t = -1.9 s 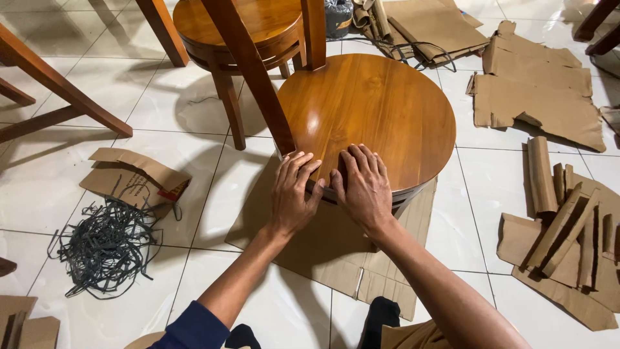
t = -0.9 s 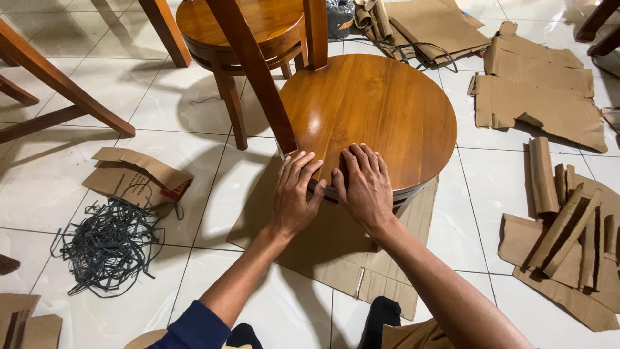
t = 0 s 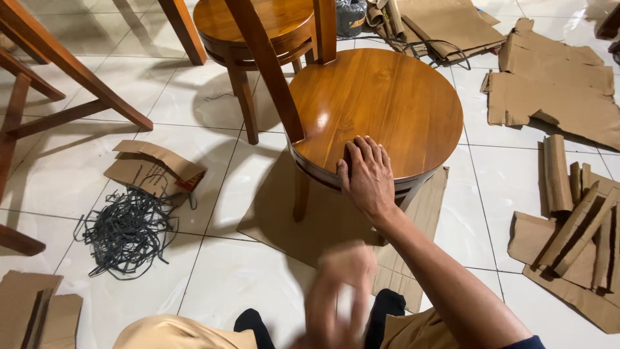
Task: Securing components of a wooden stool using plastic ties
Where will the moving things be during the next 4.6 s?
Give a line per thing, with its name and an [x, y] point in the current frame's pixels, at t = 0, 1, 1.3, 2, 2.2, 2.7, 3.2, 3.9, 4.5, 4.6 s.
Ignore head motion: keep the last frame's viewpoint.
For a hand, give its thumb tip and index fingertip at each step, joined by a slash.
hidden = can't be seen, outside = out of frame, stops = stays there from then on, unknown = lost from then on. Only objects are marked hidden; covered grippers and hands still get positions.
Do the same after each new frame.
left hand: [368, 284]/[369, 269] [322, 236]/[328, 226] [301, 247]/[308, 238] unknown
right hand: [341, 161]/[352, 143] [337, 168]/[342, 150] [335, 167]/[340, 150] [333, 169]/[338, 152] [320, 177]/[321, 158] [270, 209]/[260, 196] [258, 197]/[248, 188] [261, 213]/[249, 209] [384, 238]/[380, 242] [393, 240]/[388, 242]

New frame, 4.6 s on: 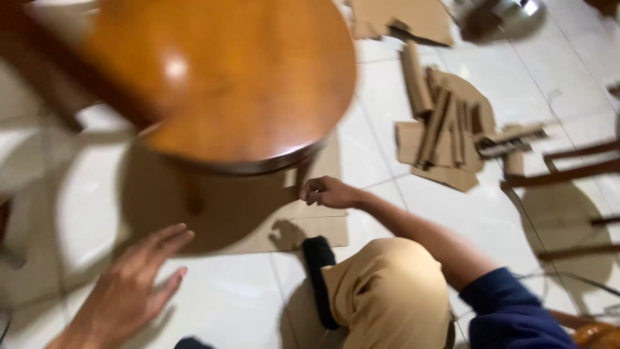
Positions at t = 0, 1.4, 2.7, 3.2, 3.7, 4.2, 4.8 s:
folded cardboard sleeve: [433, 128] [446, 133] [310, 195] [302, 202] [295, 210] [289, 216] [312, 159]
left hand: [179, 276]/[185, 236] [321, 201]/[330, 156] [306, 280]/[274, 237] unknown
right hand: [310, 199]/[305, 201] [446, 180]/[446, 173] [334, 199]/[317, 189] unknown

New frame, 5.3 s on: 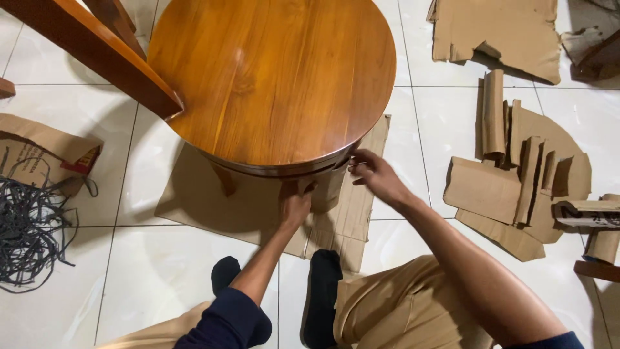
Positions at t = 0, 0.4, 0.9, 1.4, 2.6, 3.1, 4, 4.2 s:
round-seat wooden chair: [273, 78] [273, 78] [273, 78] [273, 78] [286, 76] [289, 84] [283, 88] [286, 76]
folded cardboard sleeve: [328, 186] [331, 190] [323, 186] [313, 189] [320, 191] [320, 196] [316, 201] [318, 192]
left hand: [308, 194]/[306, 210] [315, 186]/[317, 188] [337, 185]/[315, 171] [330, 183]/[313, 177] [222, 130]/[212, 137] [232, 120]/[208, 137] [230, 126]/[201, 146] [228, 120]/[202, 152]
right hand: [356, 170]/[352, 152] [320, 183]/[331, 159] [333, 174]/[327, 160] [309, 180]/[322, 162] [302, 187]/[311, 172] [304, 187]/[312, 175] [310, 194]/[313, 180] [313, 185]/[312, 170]

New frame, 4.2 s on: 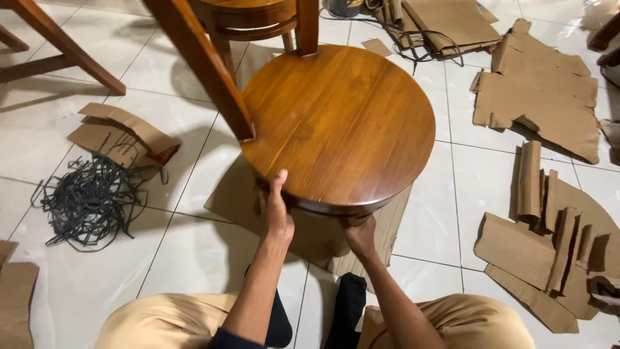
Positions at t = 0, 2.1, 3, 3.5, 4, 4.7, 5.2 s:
folded cardboard sleeve: [347, 231] [334, 230] [347, 220] [337, 227] [337, 227] [337, 227] [350, 232]
black plastic tie: hidden hidden [121, 251] [93, 273] outside [242, 250] [384, 288]
left hand: [287, 157]/[257, 177] outside [143, 253]/[139, 245] [101, 276]/[91, 274] outside [245, 251]/[245, 251] [340, 222]/[323, 213]
right hand: [343, 223]/[345, 209] [340, 211]/[358, 197] [361, 214]/[377, 213] [351, 243]/[367, 231] [340, 256]/[342, 256] [246, 260]/[239, 245] [411, 258]/[404, 257]

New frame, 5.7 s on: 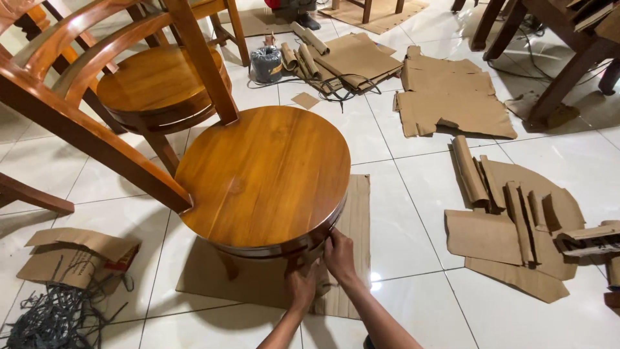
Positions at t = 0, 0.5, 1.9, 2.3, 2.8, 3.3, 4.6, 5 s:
folded cardboard sleeve: [318, 269] [312, 275] [299, 279] stops
black plastic tie: [327, 244] [345, 282] [308, 269] [307, 264] [305, 271] [302, 276] [305, 259] [311, 256]
left hand: [318, 263]/[309, 264] [311, 264]/[306, 258] [294, 271]/[297, 276] [301, 278]/[302, 276] [312, 286]/[315, 293] [292, 277]/[298, 281] [287, 265]/[282, 271] [282, 268]/[277, 264]
right hand: [329, 239]/[323, 230] [309, 262]/[307, 246] [329, 270]/[316, 253] [317, 269]/[316, 264] [316, 276]/[308, 265] [311, 279]/[305, 279] [327, 263]/[321, 262] [332, 254]/[329, 252]

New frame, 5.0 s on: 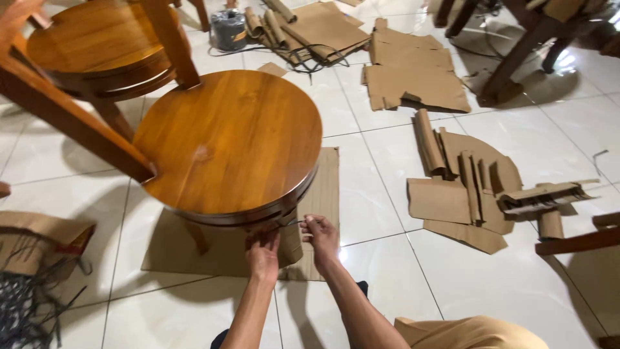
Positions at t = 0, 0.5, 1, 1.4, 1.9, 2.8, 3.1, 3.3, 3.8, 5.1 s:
left hand: [259, 237]/[254, 233] [260, 231]/[263, 225] [265, 236]/[267, 224] [276, 228]/[283, 240] [283, 222]/[281, 233] [290, 233]/[290, 229] [290, 232]/[289, 227] [290, 232]/[289, 227] [288, 231]/[287, 228] [283, 229]/[287, 231]
right hand: [309, 218]/[307, 217] [309, 221]/[303, 222] [309, 215]/[303, 220] [291, 224]/[297, 211] [297, 222]/[298, 228] [292, 239]/[289, 245] [294, 234]/[301, 217] [295, 233]/[293, 233] [293, 230]/[296, 231] [290, 236]/[288, 227]

